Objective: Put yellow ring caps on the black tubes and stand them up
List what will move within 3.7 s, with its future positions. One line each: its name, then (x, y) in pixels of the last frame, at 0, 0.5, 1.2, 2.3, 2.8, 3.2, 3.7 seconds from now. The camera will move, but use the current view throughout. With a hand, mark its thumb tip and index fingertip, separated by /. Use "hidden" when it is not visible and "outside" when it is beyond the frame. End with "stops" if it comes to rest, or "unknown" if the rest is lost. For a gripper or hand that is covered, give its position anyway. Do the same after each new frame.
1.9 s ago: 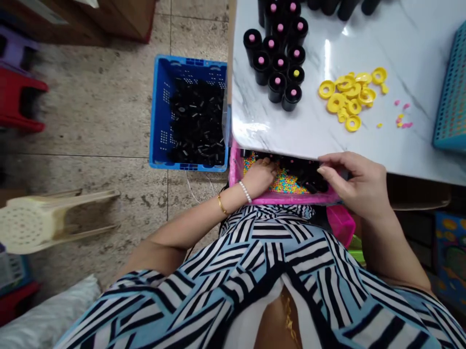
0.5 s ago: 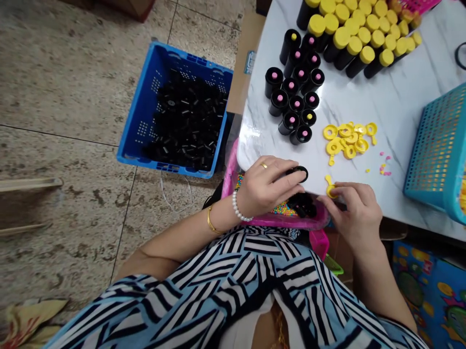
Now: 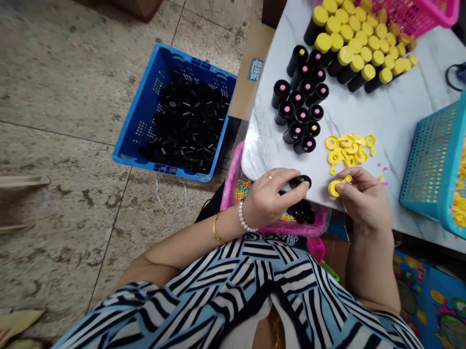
black tube with pink tip: (300, 182) (303, 179) (306, 186) (300, 187) (302, 185) (300, 184) (302, 193)
yellow ring cap: (336, 188) (345, 191) (309, 182) (305, 186) (307, 182) (305, 182) (306, 193)
left hand: (300, 192)/(309, 188) (303, 191)/(313, 181) (303, 189)/(309, 178) (312, 180)/(314, 172) (306, 188)/(314, 180) (305, 188)/(309, 182) (301, 198)/(312, 175)
right hand: (335, 186)/(340, 178) (342, 170)/(340, 169) (310, 178)/(313, 174) (311, 177)/(315, 178) (320, 185)/(321, 179) (305, 184)/(316, 178) (302, 192)/(307, 177)

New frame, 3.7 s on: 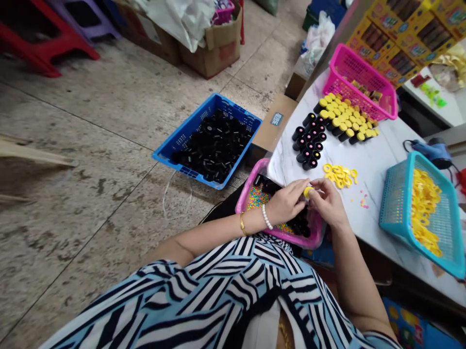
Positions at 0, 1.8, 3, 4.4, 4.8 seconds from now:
black tube with pink tip: (305, 196) (359, 145) stops
yellow ring cap: (308, 193) (364, 143) stops
black tube: hidden (276, 217) (307, 188) (311, 182) (311, 184)
yellow ring cap: hidden hidden (341, 181) (323, 184) (315, 183)
left hand: (305, 197)/(314, 179) (274, 217)/(283, 217) (303, 196)/(314, 190) (308, 191)/(316, 183) (309, 191)/(315, 182)

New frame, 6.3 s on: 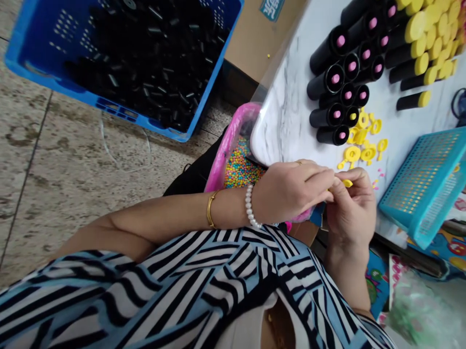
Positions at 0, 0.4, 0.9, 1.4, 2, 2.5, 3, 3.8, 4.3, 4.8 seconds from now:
black tube: (322, 185) (323, 185) (318, 182) (313, 179) (313, 177) (317, 182) (317, 182) (388, 128) (425, 96) (425, 96)
yellow ring cap: (344, 182) (334, 184) (343, 186) (331, 186) (334, 183) (336, 178) (333, 187) (422, 127) (436, 116) (450, 105)
left hand: (334, 191)/(328, 181) (331, 193)/(330, 180) (327, 197)/(337, 179) (327, 195)/(332, 174) (326, 189)/(326, 177) (330, 188)/(324, 174) (325, 190)/(340, 168) (307, 189)/(350, 164) (305, 172)/(317, 167) (255, 168)/(257, 161)
right hand: (327, 177)/(337, 179) (328, 187)/(336, 178) (325, 184)/(332, 178) (325, 181)/(328, 180) (335, 185)/(330, 177) (315, 184)/(329, 179) (338, 185)/(333, 174) (394, 129)/(402, 132) (413, 108)/(415, 112) (314, 207)/(311, 203)

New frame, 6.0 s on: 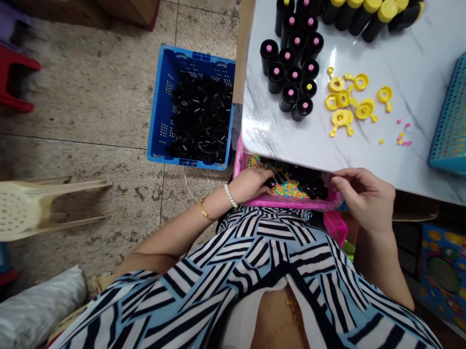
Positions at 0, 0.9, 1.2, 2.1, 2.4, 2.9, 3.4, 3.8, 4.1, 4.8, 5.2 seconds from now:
black tube with pink tip: (269, 182) (266, 179) (270, 182) (270, 179) (274, 192) (299, 155) (302, 144) (302, 145) (315, 145) (309, 148) (306, 146)
yellow ring cap: (342, 118) (342, 118) (342, 118) (342, 118) (342, 118) (342, 118) (337, 117) (341, 141) (335, 142) (316, 145) (312, 143)
left hand: (268, 189)/(273, 179) (267, 187)/(269, 175) (273, 192)/(275, 179) (270, 184)/(268, 185) (270, 196)/(283, 194) (300, 163)/(309, 148) (303, 153)/(301, 136) (305, 154)/(305, 136) (314, 154)/(314, 138) (318, 154)/(314, 139) (320, 153)/(317, 148)
right hand: (335, 179)/(336, 174) (335, 174)/(334, 169) (338, 164)/(336, 160) (330, 165)/(331, 161) (333, 165)/(334, 161) (349, 144)/(348, 142) (335, 121)/(342, 113) (341, 140)/(342, 127) (334, 140)/(339, 136) (318, 141)/(324, 139) (317, 141)/(325, 140)

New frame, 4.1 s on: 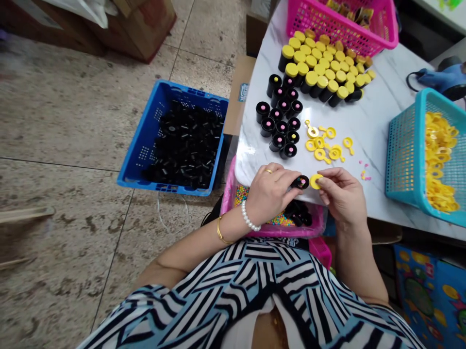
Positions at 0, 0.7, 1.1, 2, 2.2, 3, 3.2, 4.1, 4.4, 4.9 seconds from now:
black tube with pink tip: (300, 182) (296, 185) (294, 184) (300, 187) (300, 188) (338, 147) (349, 115) (347, 104) stops
yellow ring cap: (316, 181) (302, 183) (299, 182) (304, 183) (305, 184) (348, 142) (356, 108) (354, 98) stops
black tube with pink tip: (288, 151) (288, 151) (288, 151) (288, 151) (288, 151) (288, 151) (288, 151) (287, 182) (268, 207) (265, 208)
yellow ring cap: hidden hidden hidden hidden hidden hidden (322, 157) (315, 164) (303, 170) (307, 172)
left hand: (300, 189)/(299, 176) (303, 189)/(299, 176) (304, 189)/(302, 185) (309, 191)/(305, 179) (308, 190)/(305, 180) (300, 194)/(304, 171) (296, 189)/(295, 184) (292, 189)/(293, 176) (266, 218)/(272, 211) (261, 218)/(258, 219)
right hand: (315, 179)/(319, 175) (302, 179)/(307, 177) (302, 180)/(308, 178) (319, 185)/(316, 179) (319, 188)/(314, 179) (333, 148)/(342, 142) (344, 113)/(354, 107) (314, 169)/(318, 164) (303, 173)/(308, 165) (305, 172)/(312, 169)

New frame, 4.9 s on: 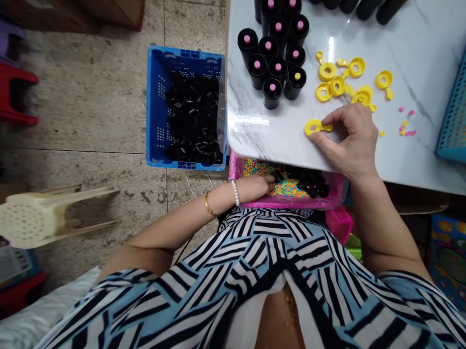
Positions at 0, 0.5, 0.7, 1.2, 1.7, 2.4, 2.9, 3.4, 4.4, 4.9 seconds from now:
black tube with pink tip: (275, 178) (274, 184) (274, 188) (298, 140) (296, 145) (302, 146) (300, 147) (305, 146) (422, 10) (422, 10)
yellow ring cap: (313, 127) (313, 127) (324, 121) (324, 138) (300, 139) (306, 140) (302, 144) (303, 137) outside outside
right hand: (314, 130)/(324, 125) (314, 129)/(327, 127) (323, 124)/(333, 125) (326, 134)/(333, 125) (303, 137)/(312, 132) (325, 132)/(317, 130) (296, 139)/(312, 130) (297, 142)/(300, 141) (437, 74)/(458, 56) (387, 112)/(390, 101)

